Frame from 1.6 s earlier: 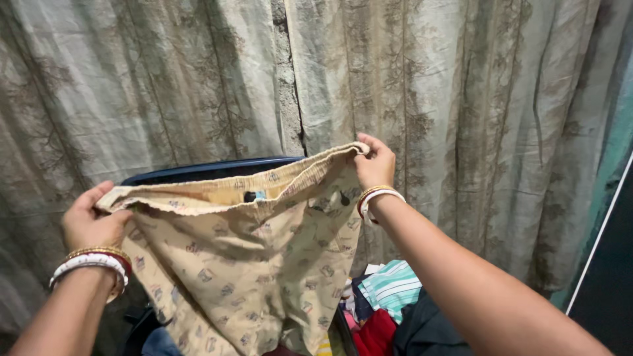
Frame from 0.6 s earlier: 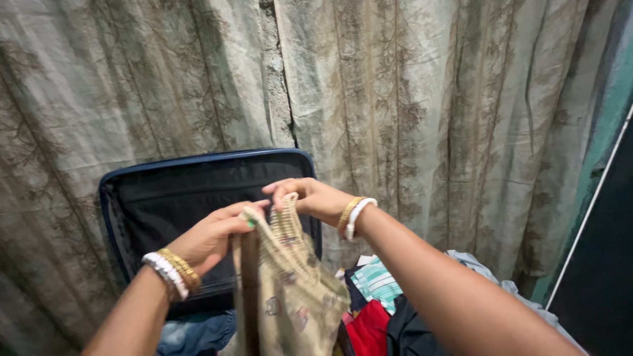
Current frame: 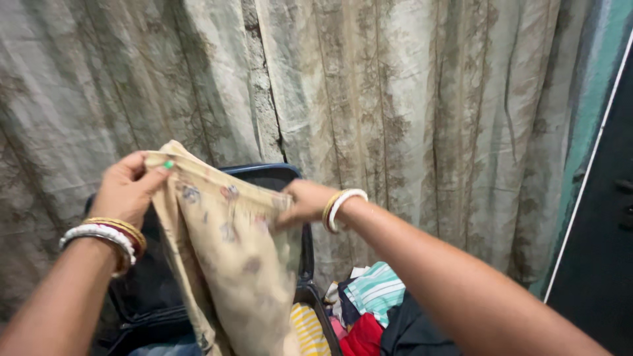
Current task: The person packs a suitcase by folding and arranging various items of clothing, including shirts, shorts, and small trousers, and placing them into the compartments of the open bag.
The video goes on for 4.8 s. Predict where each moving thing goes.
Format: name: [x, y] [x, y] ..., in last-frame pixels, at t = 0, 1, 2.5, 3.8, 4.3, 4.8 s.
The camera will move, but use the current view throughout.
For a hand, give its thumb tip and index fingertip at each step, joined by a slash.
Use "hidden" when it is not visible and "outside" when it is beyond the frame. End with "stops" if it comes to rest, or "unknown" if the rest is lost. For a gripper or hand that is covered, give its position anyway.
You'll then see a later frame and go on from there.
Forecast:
cream printed trousers: [235, 262] [234, 287] [237, 316] [291, 320] [346, 306] [369, 323]
left hand: [168, 168]/[171, 165] [184, 228]/[163, 223] [181, 244]/[210, 241] [268, 326]/[274, 317] [313, 288]/[309, 281] [371, 351]/[361, 319]
right hand: [277, 228]/[282, 215] [250, 202]/[263, 191] [248, 270]/[241, 271] [344, 259]/[326, 255] [432, 294]/[429, 277] [382, 335]/[374, 310]

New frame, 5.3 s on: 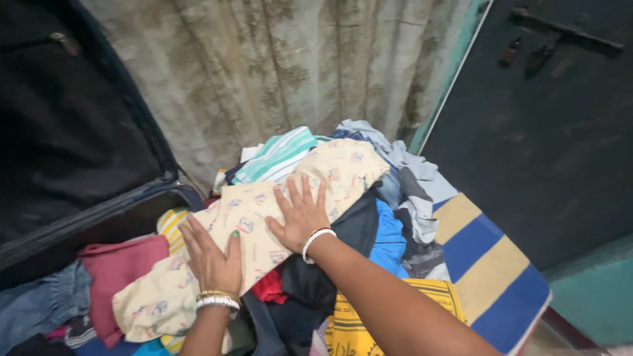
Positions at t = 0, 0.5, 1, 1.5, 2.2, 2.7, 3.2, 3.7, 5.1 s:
cream printed trousers: [249, 227] [268, 219] [240, 230] [247, 220] [260, 206] [275, 208] [276, 202] [285, 195] [244, 227]
left hand: [237, 234]/[190, 216] [208, 282]/[181, 253] [122, 294]/[137, 289] [72, 284]/[94, 284] [185, 248]/[165, 225] [291, 243]/[266, 204] [340, 211]/[330, 174] [348, 210]/[347, 181] [269, 224]/[256, 187]
right hand: [267, 220]/[277, 184] [212, 277]/[189, 243] [205, 272]/[180, 237] [151, 317]/[124, 274] [215, 242]/[208, 209] [311, 204]/[316, 174] [362, 164]/[376, 179] [365, 151]/[360, 150] [295, 238]/[278, 201]

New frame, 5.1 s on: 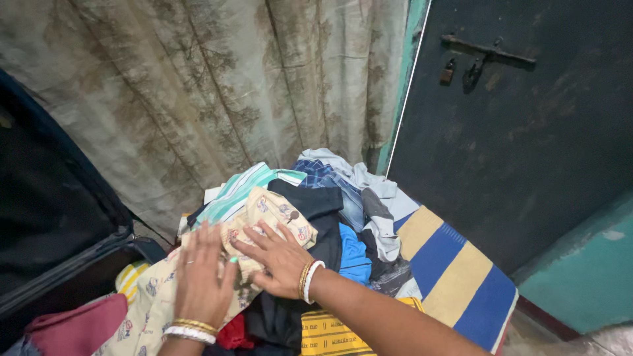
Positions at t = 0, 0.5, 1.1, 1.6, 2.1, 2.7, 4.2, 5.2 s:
cream printed trousers: [203, 272] [199, 267] [202, 267] [199, 274] [179, 289] [151, 296] [18, 325] outside
left hand: [230, 265]/[214, 229] [246, 261]/[225, 231] [251, 263]/[229, 236] [250, 262]/[231, 234] [240, 269]/[230, 244] [95, 310]/[121, 298] outside/[13, 306] outside
right hand: [256, 276]/[236, 240] [254, 245]/[241, 214] [253, 249]/[247, 215] [271, 231]/[288, 198] [251, 221]/[245, 205] outside/[100, 353] outside outside

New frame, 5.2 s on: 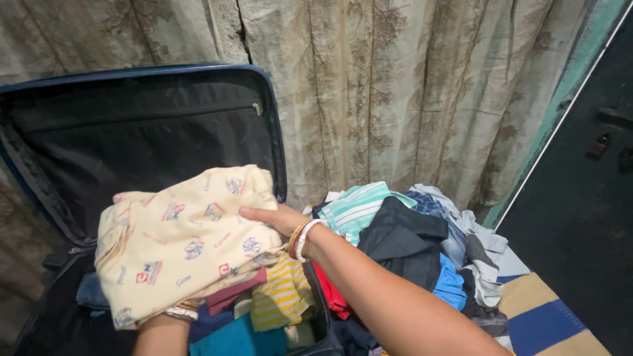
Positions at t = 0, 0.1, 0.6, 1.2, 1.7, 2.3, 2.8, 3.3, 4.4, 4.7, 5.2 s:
cream printed trousers: [186, 242] [198, 233] [234, 241] [249, 237] [253, 237] [228, 222] [197, 254] [231, 327] [247, 337] [244, 335] [250, 332]
left hand: [207, 254]/[196, 229] [197, 256]/[188, 232] [203, 206]/[234, 204] [201, 202]/[213, 201] [237, 198]/[243, 201] [207, 205]/[216, 202] [149, 252]/[167, 237] [196, 342]/[197, 340] outside/[222, 311] outside/[218, 311] outside/[221, 309]
right hand: [243, 211]/[234, 213] [250, 201]/[242, 203] [257, 197]/[246, 214] [278, 203]/[273, 196] [241, 210]/[271, 194] [269, 193]/[265, 194] [253, 222]/[244, 232] [272, 310]/[283, 280] outside/[247, 304] stops

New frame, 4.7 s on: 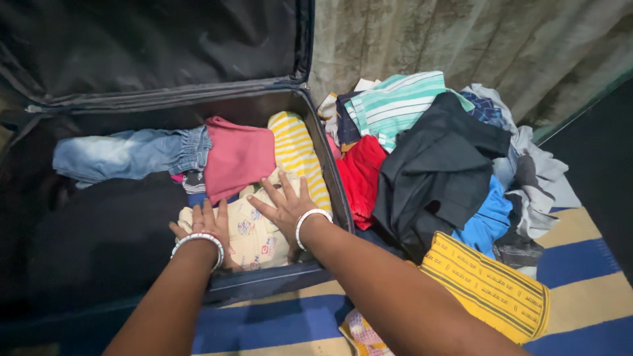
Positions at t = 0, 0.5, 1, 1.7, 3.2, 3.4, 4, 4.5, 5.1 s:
cream printed trousers: [249, 233] [257, 231] [259, 237] [274, 232] stops
small red trousers: [360, 180] [360, 180] [360, 180] [410, 172] [511, 79] [455, 7] [385, 55] [326, 39] [310, 43]
left hand: [242, 276]/[221, 199] [247, 279]/[223, 198] [249, 218]/[235, 191] [360, 219]/[358, 198] outside outside outside outside outside
right hand: [294, 264]/[248, 197] [295, 262]/[252, 196] [280, 227]/[266, 202] [373, 232]/[370, 206] [404, 72]/[431, 11] [431, 14]/outside outside outside outside

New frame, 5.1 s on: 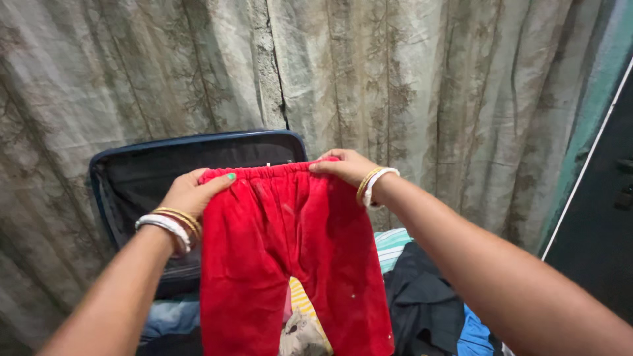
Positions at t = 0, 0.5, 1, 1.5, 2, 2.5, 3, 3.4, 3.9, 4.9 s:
small red trousers: [289, 247] [263, 211] [263, 244] [262, 270] [283, 286] [260, 264] [262, 259] [256, 253] [253, 254] [260, 261]
left hand: [231, 176]/[232, 179] [251, 174]/[233, 158] [214, 175]/[224, 170] [226, 235]/[237, 232] [264, 258]/[266, 239] [216, 220]/[226, 224] [223, 206]/[238, 194] [219, 195]/[235, 186] [214, 193]/[224, 184] [239, 252]/[231, 219]
right hand: [312, 167]/[314, 165] [280, 169]/[286, 147] [271, 211]/[266, 210] [263, 237]/[257, 247] [278, 217]/[273, 230] [274, 218]/[271, 219] [261, 186]/[263, 181] [251, 178]/[246, 174] [276, 246]/[273, 237] [276, 240]/[272, 207]

